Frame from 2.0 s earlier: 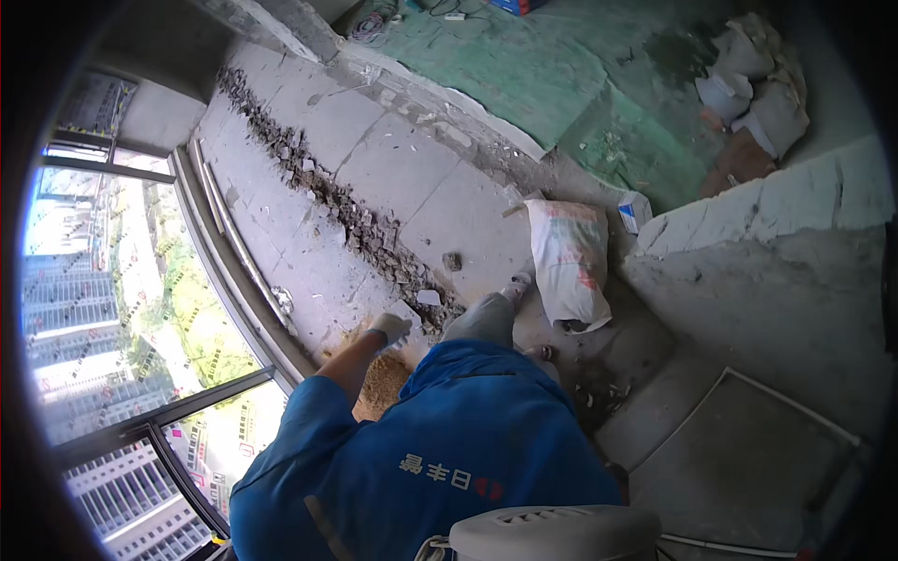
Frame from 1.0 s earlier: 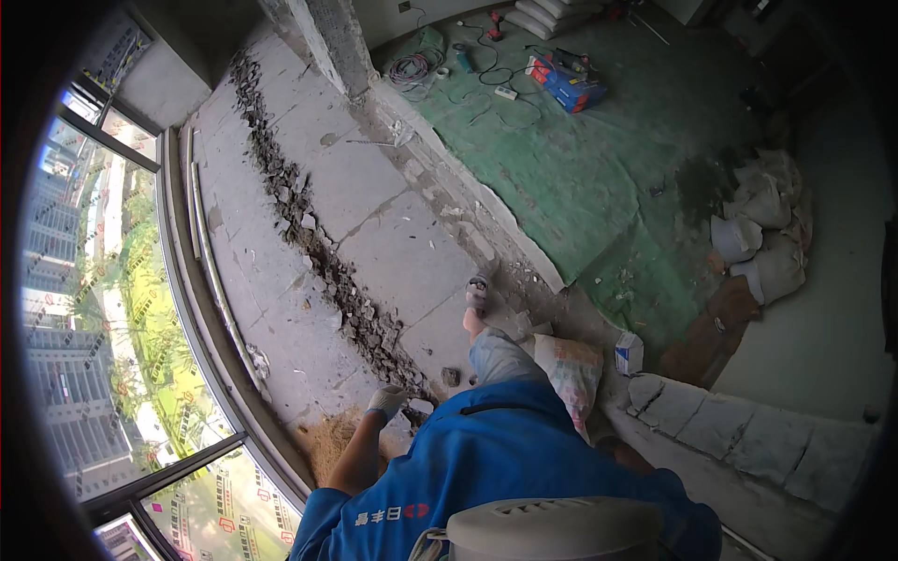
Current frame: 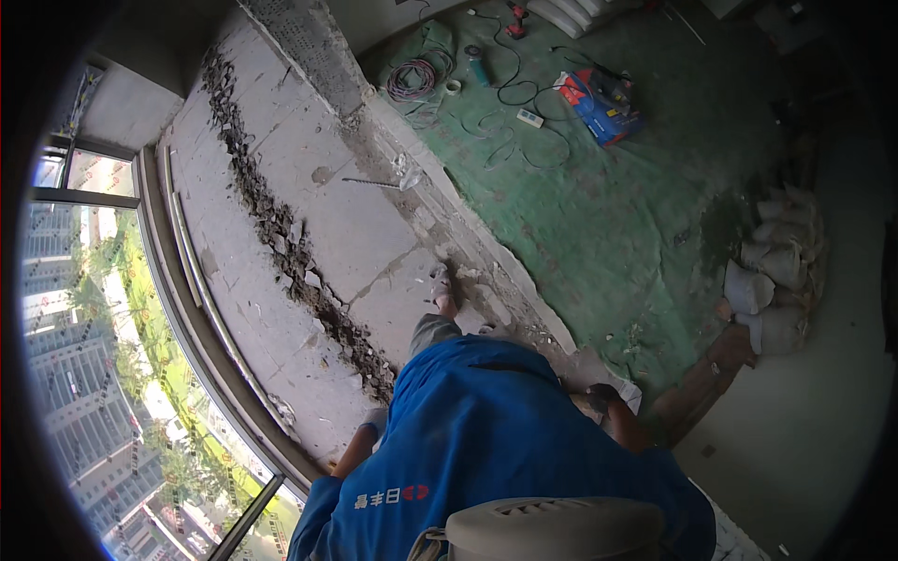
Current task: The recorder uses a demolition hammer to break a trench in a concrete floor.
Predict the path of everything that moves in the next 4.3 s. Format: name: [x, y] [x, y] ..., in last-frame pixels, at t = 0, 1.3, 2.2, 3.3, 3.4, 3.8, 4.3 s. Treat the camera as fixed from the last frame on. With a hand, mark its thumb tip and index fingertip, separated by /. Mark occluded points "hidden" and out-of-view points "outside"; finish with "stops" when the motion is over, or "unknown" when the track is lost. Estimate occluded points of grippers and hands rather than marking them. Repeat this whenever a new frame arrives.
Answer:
black power cord with plug: [568, 52] [568, 52] [547, 94] [553, 94] [554, 84] [548, 57] [543, 79]
left hand: [379, 419]/[382, 424] [456, 202]/[456, 216] [531, 162]/[534, 169] [533, 156]/[522, 159] [543, 143]/[539, 147] [588, 140]/[589, 141] [532, 119]/[546, 131]
right hand: [583, 386]/[581, 388] [632, 163]/[629, 166] [565, 99]/[568, 105] [590, 170]/[579, 173] [574, 156]/[568, 164] [547, 97]/[542, 100] [578, 155]/[573, 159]

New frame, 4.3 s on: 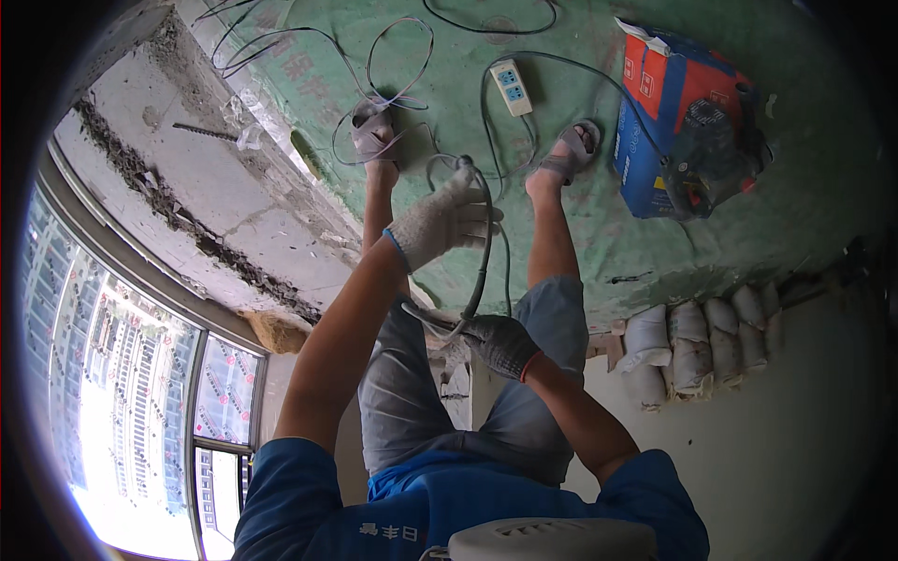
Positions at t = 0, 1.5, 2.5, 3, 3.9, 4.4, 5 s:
grey demolition hammer with red switch: [716, 151] [716, 151] [716, 151] [709, 154] [702, 469] [480, 486] [364, 497]
black power cord with plug: [484, 238] [484, 133] [484, 114] [529, 130] [480, 283] [388, 350] hidden
left hand: [455, 175]/[482, 194] [515, 236]/[521, 220] [494, 237]/[503, 212] [446, 259]/[453, 228] [607, 379]/[599, 327] [465, 452]/[457, 420] [355, 469]/[340, 456]
right hand: [467, 337]/[460, 325] [523, 80]/[541, 92] [517, 73]/[527, 76] [679, 197]/[662, 188] [702, 479]/[711, 469] outside/[521, 549] [379, 539]/[379, 530]

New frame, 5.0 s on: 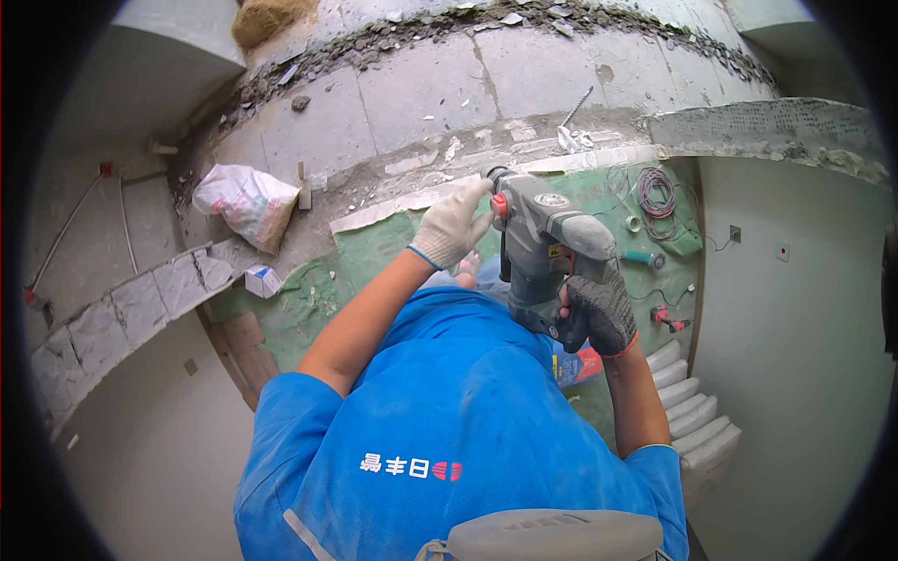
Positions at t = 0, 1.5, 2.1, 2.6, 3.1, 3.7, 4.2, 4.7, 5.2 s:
grey demolition hammer with red switch: [544, 250] [663, 7] outside outside outside [766, 38] [750, 44] [740, 37] [746, 44]
black power cord with plug: hidden hidden hidden [676, 34] [711, 45] [719, 58] [721, 55] stops
left hand: [489, 212]/[478, 184] [608, 26]/[611, 33] outside outside outside [737, 25]/[737, 22] [723, 32]/[724, 29] [717, 24]/[717, 21] [721, 32]/[721, 28]
right hand: [570, 288]/[564, 284] [687, 22]/[686, 25] [702, 1]/[697, 2] [702, 67]/[699, 74] [677, 62]/[676, 61] [746, 89]/[743, 88] [720, 75]/[717, 77] [713, 78]/[710, 85] [728, 74]/[726, 73]

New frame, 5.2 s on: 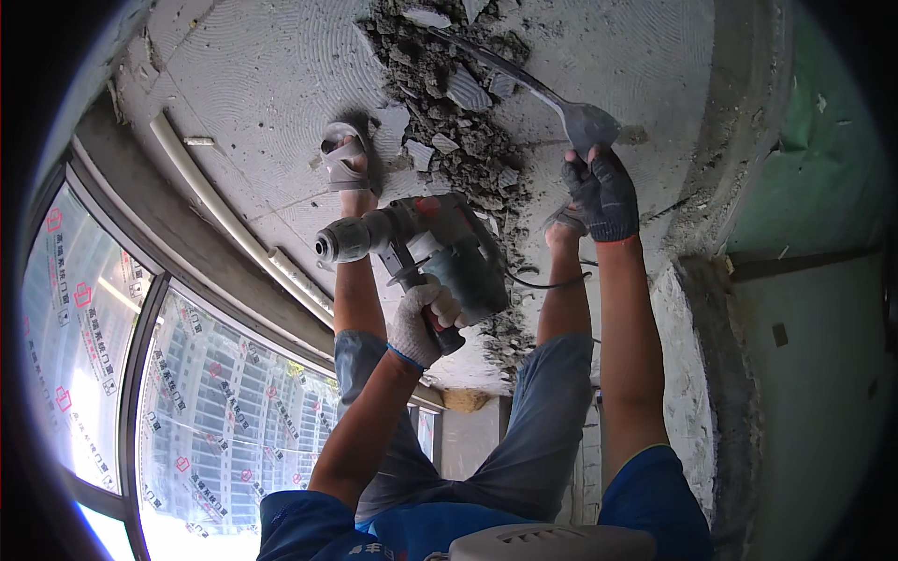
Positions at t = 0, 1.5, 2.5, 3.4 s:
grey demolition hammer with red switch: [428, 250] [578, 122] [593, 125] [588, 129]
wide flat steel chisel bit: [540, 93] [747, 162] [728, 344] [742, 378]
black power cord with plug: [544, 285] [629, 264] [629, 274] [635, 283]
left hand: [437, 289]/[426, 304] [560, 186]/[551, 177] [587, 193]/[578, 183] [660, 181]/[693, 151]
right hand: [598, 152]/[590, 142] [743, 205]/[725, 201] [736, 431]/[718, 425] [734, 472]/[749, 389]

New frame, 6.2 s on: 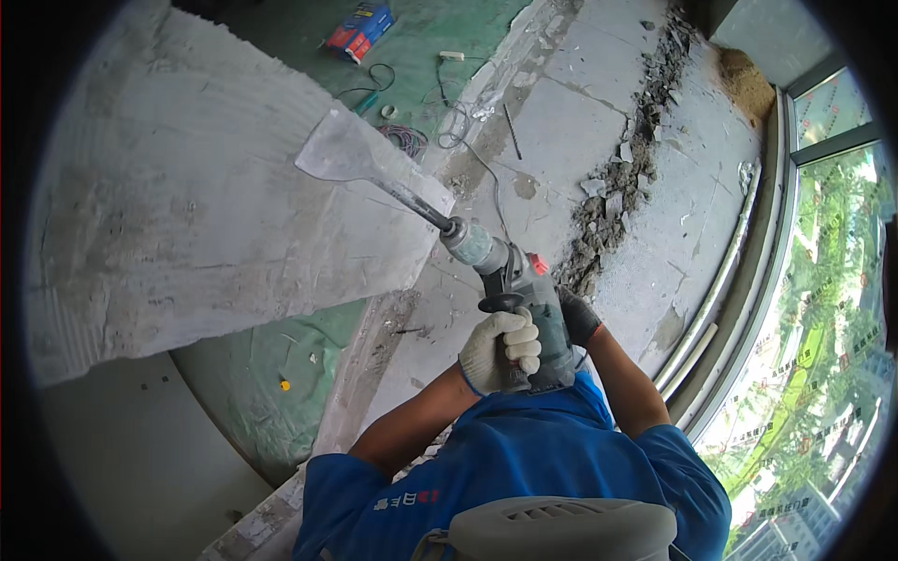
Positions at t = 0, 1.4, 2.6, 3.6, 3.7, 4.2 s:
grey demolition hammer with red switch: [522, 295] [684, 31] outside outside outside outside
wide flat steel chisel bit: [372, 171] outside outside hidden hidden hidden
black power cord with plug: [491, 180] outside hidden hidden hidden hidden
left hand: [521, 322]/[524, 318] [649, 36]/[659, 38] outside outside outside outside
right hand: [557, 288]/[534, 291] [720, 23]/[714, 37] outside outside outside outside

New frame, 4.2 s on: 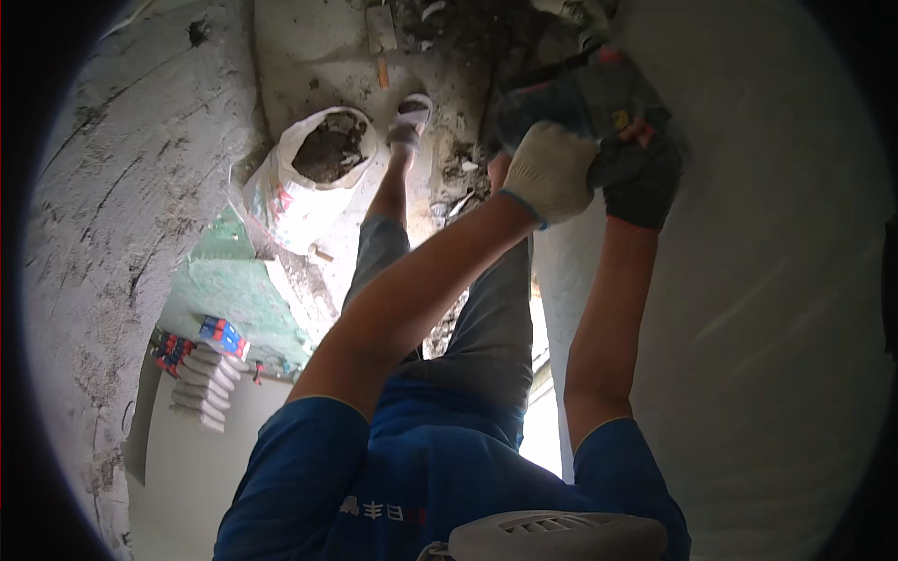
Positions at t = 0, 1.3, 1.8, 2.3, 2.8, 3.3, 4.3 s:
grey demolition hammer with red switch: [589, 112] [566, 113] [551, 64] [541, 39] [551, 16] [540, 5] [511, 14]
black power cord with plug: hidden [427, 187] [297, 301] [310, 302] [417, 208] [431, 190] [413, 190]
left hand: [586, 179]/[580, 166] [593, 214]/[578, 189] [603, 181]/[583, 151] [598, 148]/[569, 119] [632, 118]/[611, 93] [624, 85]/[607, 61] [579, 65]/[566, 52]
right hand: [649, 134]/[644, 123] [596, 137]/[592, 124] [586, 93]/[582, 72] [562, 60]/[567, 49] [571, 42]/[580, 41] [540, 24]/[556, 13] [534, 18]/[531, 6]

